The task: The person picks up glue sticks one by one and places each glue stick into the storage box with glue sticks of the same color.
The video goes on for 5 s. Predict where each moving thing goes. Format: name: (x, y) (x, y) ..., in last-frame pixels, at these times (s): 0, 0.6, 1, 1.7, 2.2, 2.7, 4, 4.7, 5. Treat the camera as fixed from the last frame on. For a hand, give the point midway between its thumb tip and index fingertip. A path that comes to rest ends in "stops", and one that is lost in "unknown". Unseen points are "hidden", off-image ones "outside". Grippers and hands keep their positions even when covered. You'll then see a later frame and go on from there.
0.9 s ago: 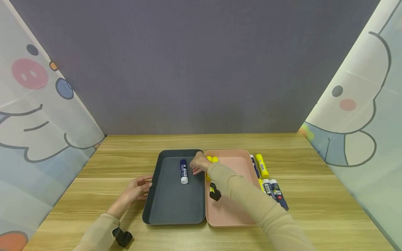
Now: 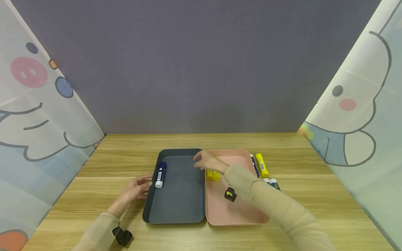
dark blue glue stick: (275, 184) (275, 184) (275, 184) (275, 184) (275, 184) (275, 184) (275, 184) (277, 192) (278, 192)
right hand: (192, 165) (209, 163) (220, 165) (243, 166) (258, 171) (269, 176) (281, 188) stops

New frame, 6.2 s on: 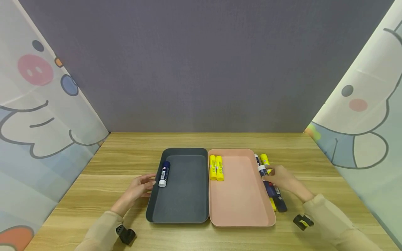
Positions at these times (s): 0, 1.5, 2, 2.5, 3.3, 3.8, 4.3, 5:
dark blue glue stick: (267, 181) (223, 175) (214, 177) (209, 177) (205, 177) (203, 182) stops
right hand: (268, 176) (220, 170) (209, 175) (203, 172) (199, 174) (199, 173) (203, 175) (219, 172)

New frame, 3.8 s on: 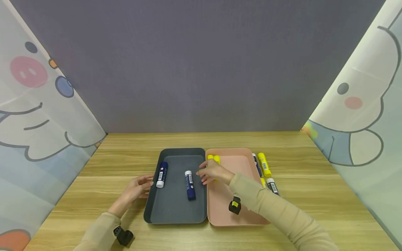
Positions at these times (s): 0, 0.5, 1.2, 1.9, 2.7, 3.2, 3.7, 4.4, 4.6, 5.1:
right hand: (197, 173) (200, 175) (216, 171) (238, 168) (263, 173) (271, 177) (278, 183) (280, 189) stops

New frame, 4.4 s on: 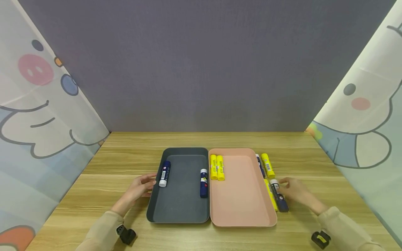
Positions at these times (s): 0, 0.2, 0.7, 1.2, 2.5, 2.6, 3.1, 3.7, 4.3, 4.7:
dark blue glue stick: (279, 195) (279, 195) (279, 196) (279, 196) (268, 182) (263, 180) (243, 176) (221, 175) (205, 175) (198, 176)
right hand: (284, 190) (283, 191) (282, 192) (282, 192) (269, 177) (264, 176) (242, 171) (218, 171) (200, 173) (194, 173)

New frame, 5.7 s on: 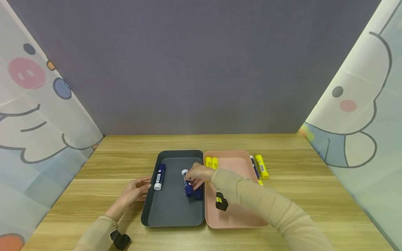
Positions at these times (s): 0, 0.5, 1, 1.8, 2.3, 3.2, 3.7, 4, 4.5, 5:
dark blue glue stick: (187, 183) (187, 184) (162, 193) stops
right hand: (184, 182) (185, 182) (183, 183) (195, 178) (213, 170) (241, 159) (254, 158) (258, 159) (263, 160) (264, 162)

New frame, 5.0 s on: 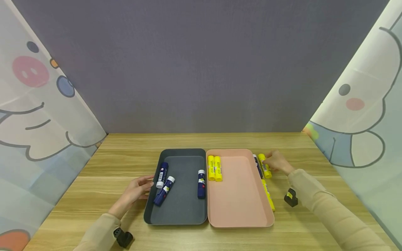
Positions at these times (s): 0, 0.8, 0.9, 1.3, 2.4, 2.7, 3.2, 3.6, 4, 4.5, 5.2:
yellow glue stick: (265, 166) (267, 165) (267, 166) (267, 165) (250, 156) (244, 157) (235, 160) (231, 163) (229, 165) (229, 166) (226, 166)
right hand: (267, 161) (268, 169) (268, 169) (269, 169) (252, 155) (245, 155) (236, 157) (232, 160) (230, 166) stops

